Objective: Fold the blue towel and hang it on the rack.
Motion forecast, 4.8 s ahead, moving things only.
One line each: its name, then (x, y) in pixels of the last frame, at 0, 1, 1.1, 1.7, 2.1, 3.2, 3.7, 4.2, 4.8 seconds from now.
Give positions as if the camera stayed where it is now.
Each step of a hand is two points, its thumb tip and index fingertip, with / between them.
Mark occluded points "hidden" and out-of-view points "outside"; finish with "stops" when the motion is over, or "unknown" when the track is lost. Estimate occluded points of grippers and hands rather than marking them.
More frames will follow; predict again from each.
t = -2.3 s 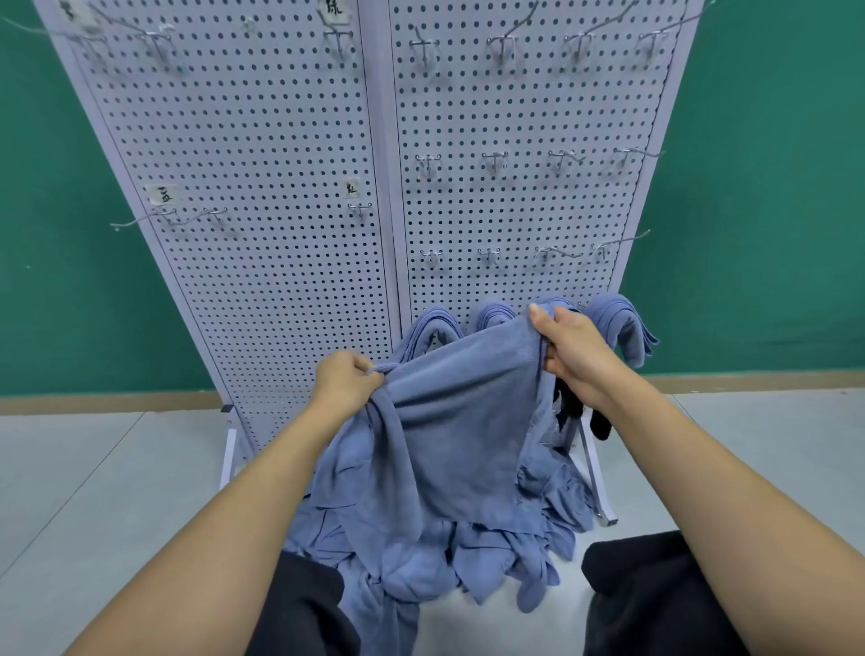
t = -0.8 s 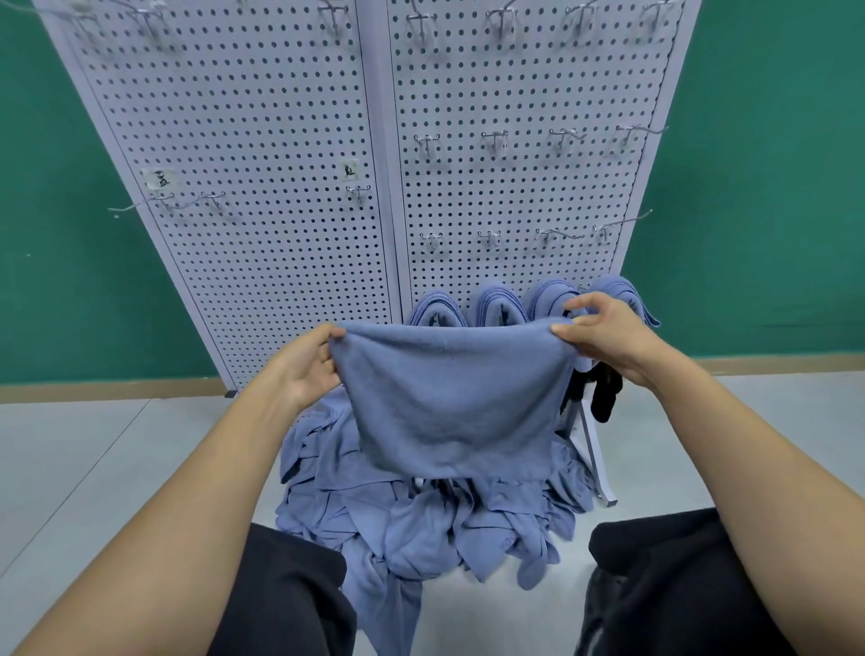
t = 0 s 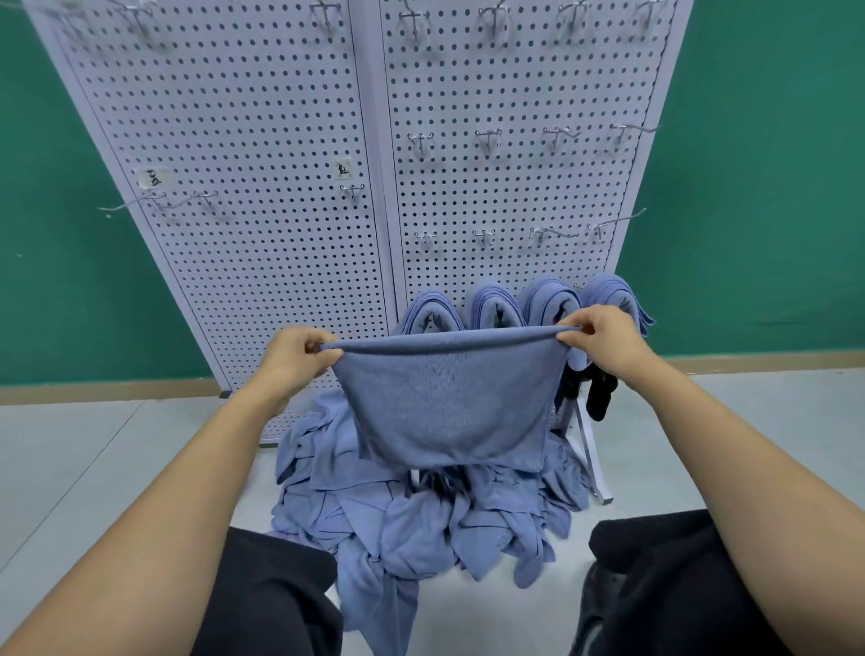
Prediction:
blue towel: (453, 399) (441, 393) (442, 399) (459, 393) (481, 386) (517, 364) (503, 307) (538, 321) (582, 258)
left hand: (338, 351)/(344, 356) (425, 317)/(426, 327) (432, 317)/(438, 330) (439, 314)/(455, 315) (399, 327)/(405, 331) (406, 348)/(416, 356) (365, 291)/(392, 289) (454, 372)/(442, 357) (606, 288)/(548, 243)
right hand: (561, 337)/(557, 339) (457, 321)/(460, 324) (451, 321)/(454, 325) (457, 339)/(456, 305) (457, 297)/(484, 308) (621, 327)/(619, 331) (639, 284)/(630, 278) (606, 216)/(601, 210) (641, 146)/(641, 144)

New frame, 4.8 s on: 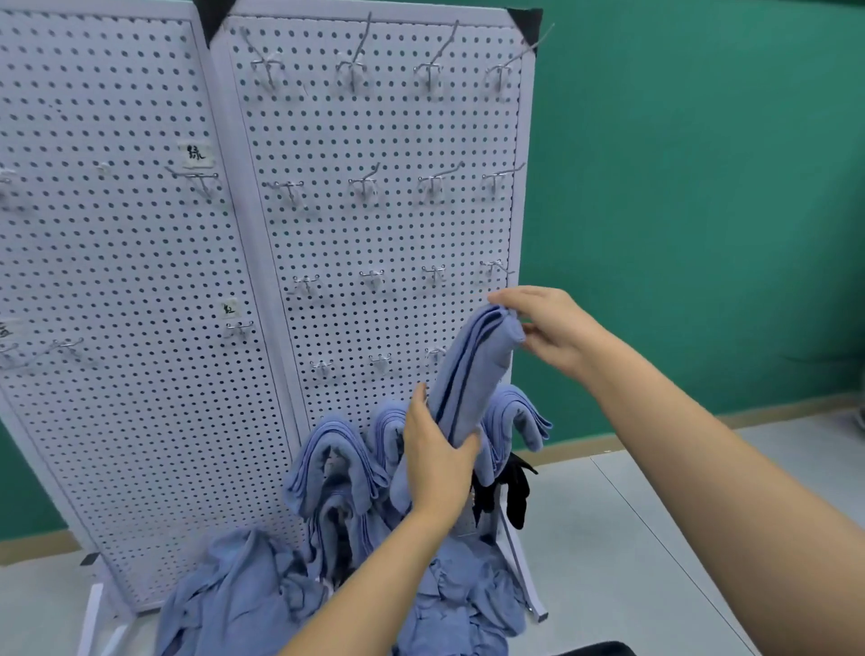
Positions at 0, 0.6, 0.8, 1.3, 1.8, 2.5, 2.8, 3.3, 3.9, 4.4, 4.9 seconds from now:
blue towel: (466, 385) (519, 373) (534, 355) (528, 308) (503, 350) (513, 350) stops
blue towel with logo: hidden hidden hidden hidden hidden hidden hidden hidden (391, 649) (370, 632) (302, 556)
left hand: (482, 425)/(428, 382) (510, 353)/(517, 351) (528, 357)/(527, 342) (501, 314)/(512, 306) (504, 367)/(490, 336) (389, 478)/(393, 482) (280, 594)/(291, 604) outside (367, 602)/(357, 604) (345, 554)/(324, 570) (293, 460)/(296, 481)
right hand: (489, 302)/(488, 302) (527, 383)/(526, 351) (558, 348)/(548, 339) (555, 305)/(543, 296) (532, 369)/(519, 356) (470, 476)/(467, 453) (383, 596)/(383, 581) (384, 643)/(379, 648) (388, 618)/(388, 599) (371, 573)/(377, 572) (367, 438)/(364, 447)

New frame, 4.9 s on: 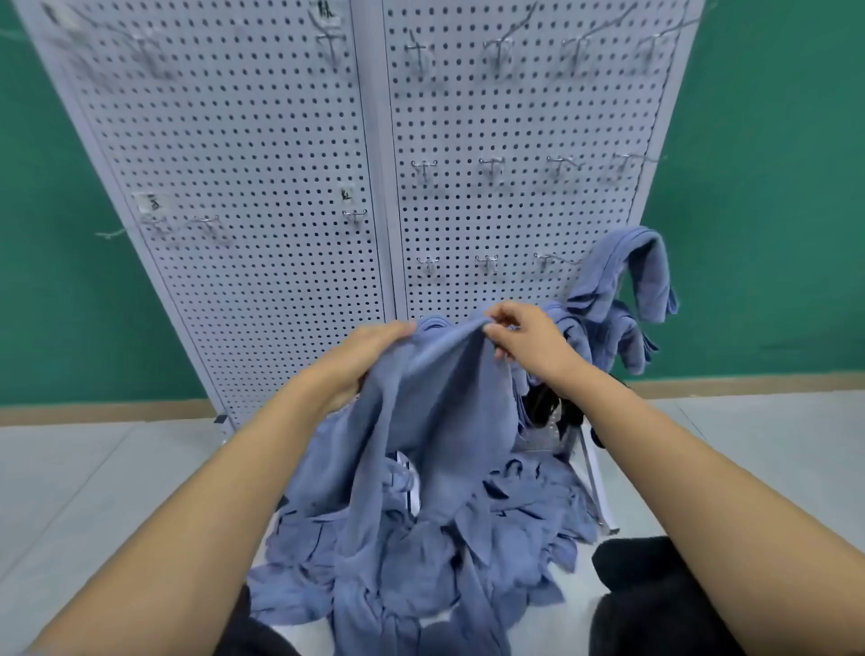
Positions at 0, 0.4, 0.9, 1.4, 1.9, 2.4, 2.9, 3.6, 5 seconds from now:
blue towel with logo: (426, 419) (465, 448) (440, 407) (432, 384) (452, 387) (448, 406) (430, 400) (401, 403) (432, 401)
left hand: (423, 331)/(422, 353) (475, 420)/(474, 419) (426, 320)/(450, 327) (389, 294)/(410, 293) (350, 353)/(363, 341) (335, 341)/(332, 336) (320, 333)/(323, 325) (284, 340)/(286, 348) (421, 329)/(436, 330)
right hand: (488, 324)/(485, 331) (475, 302)/(465, 303) (484, 332)/(485, 338) (478, 330)/(481, 352) (550, 302)/(541, 313) (555, 318)/(555, 322) (540, 331)/(538, 314) (514, 325)/(520, 335) (449, 335)/(449, 304)

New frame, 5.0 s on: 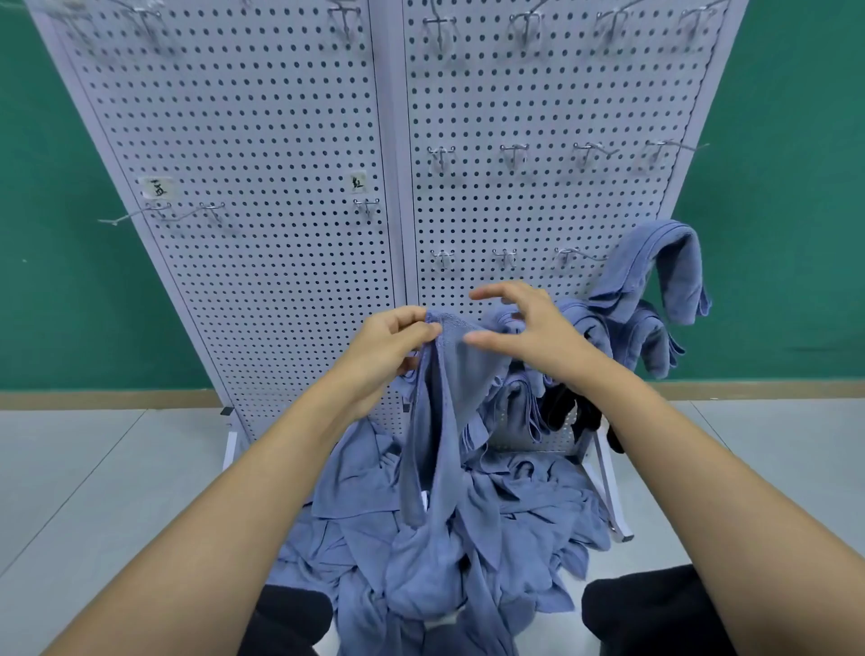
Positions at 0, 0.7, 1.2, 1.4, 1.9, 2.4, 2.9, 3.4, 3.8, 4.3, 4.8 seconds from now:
blue towel with logo: (446, 406) (504, 400) (516, 327) (505, 370) (475, 324) (491, 350) (529, 366) (549, 320) (559, 323) (612, 234) (594, 270)
left hand: (436, 328)/(452, 330) (423, 386)/(422, 390) (420, 382)/(442, 398) (401, 370)/(406, 386) (313, 324)/(336, 304) (387, 372)/(355, 381) (528, 402)/(486, 344) (491, 337)/(493, 309) (552, 303)/(558, 294) (588, 235)/(608, 227) (578, 266)/(581, 237)
right hand: (465, 335)/(466, 302) (474, 300)/(513, 310) (591, 206)/(586, 244) (623, 304)/(623, 329) (630, 295)/(619, 283) (600, 281)/(600, 281) (515, 252)/(511, 252) (635, 285)/(622, 295) (558, 343)/(571, 298) (652, 227)/(638, 208) (624, 276)/(611, 257)

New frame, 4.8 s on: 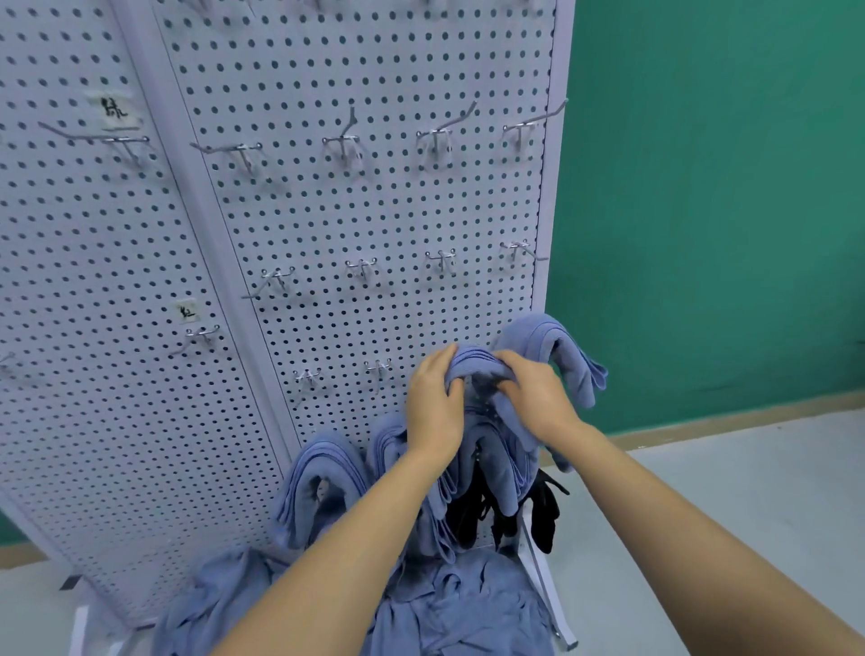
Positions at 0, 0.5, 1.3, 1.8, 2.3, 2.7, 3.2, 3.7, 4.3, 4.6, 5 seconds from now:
blue towel with logo: (477, 372) (468, 391) (461, 398) stops
blue towel: hidden hidden hidden hidden outside outside outside (335, 635) (311, 634) (261, 655) (298, 620)
left hand: (452, 378)/(453, 344) (460, 407)/(434, 358) outside outside (367, 647)/outside (342, 611)/(354, 615) (271, 526)/(264, 539) (265, 567)/(299, 604) (221, 503)/(251, 536) (162, 448)/(195, 477) (79, 441)/(136, 447)
right hand: (504, 381)/(490, 359) (477, 411)/(477, 382) outside outside (415, 648)/(409, 640) (419, 632)/(409, 623) outside/(295, 599) (337, 468)/(322, 458) (413, 459)/(418, 494) (408, 599)/(439, 560) (398, 539)/(390, 463)

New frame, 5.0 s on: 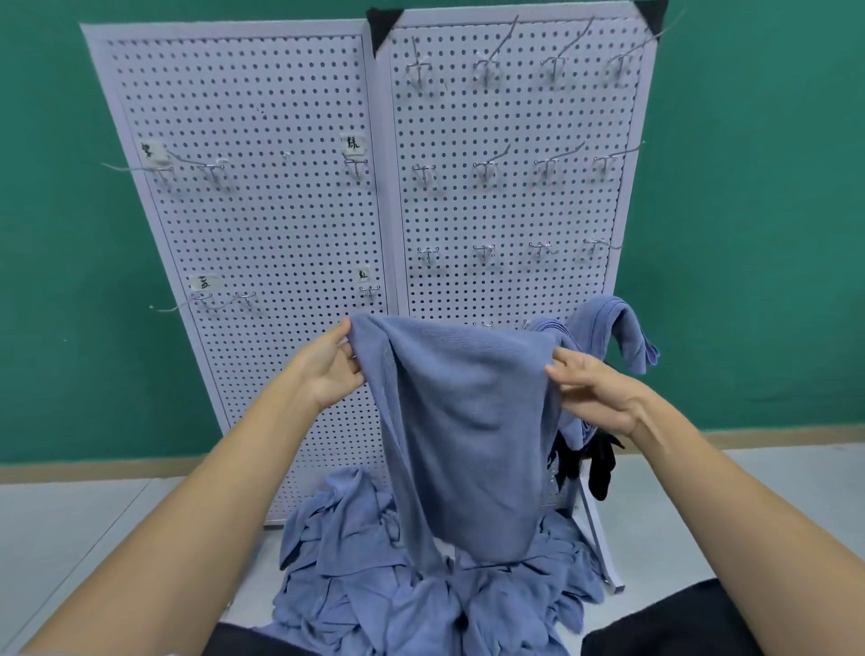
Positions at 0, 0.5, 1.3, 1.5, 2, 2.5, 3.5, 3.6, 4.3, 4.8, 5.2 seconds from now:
blue towel: (466, 430) (457, 450) (455, 446) (451, 452) (444, 449) (438, 442) (443, 487) (443, 490) (437, 473) (453, 483) (446, 479)
left hand: (354, 320)/(378, 329) (362, 352)/(376, 345) (342, 353)/(337, 362) (344, 343)/(341, 353) (331, 393)/(345, 402) (327, 366)/(335, 373) (433, 391)/(444, 400) (438, 387)/(443, 398) (401, 392)/(416, 399) (428, 416)/(433, 411) (406, 418)/(391, 411)
right hand: (535, 377)/(517, 358) (537, 364)/(529, 363) (546, 343)/(558, 348) (544, 340)/(556, 349) (537, 391)/(532, 388) (545, 355)/(542, 363) (449, 398)/(440, 399) (458, 405)/(435, 400) (447, 428)/(453, 419) (444, 434)/(455, 422) (428, 394)/(454, 391)

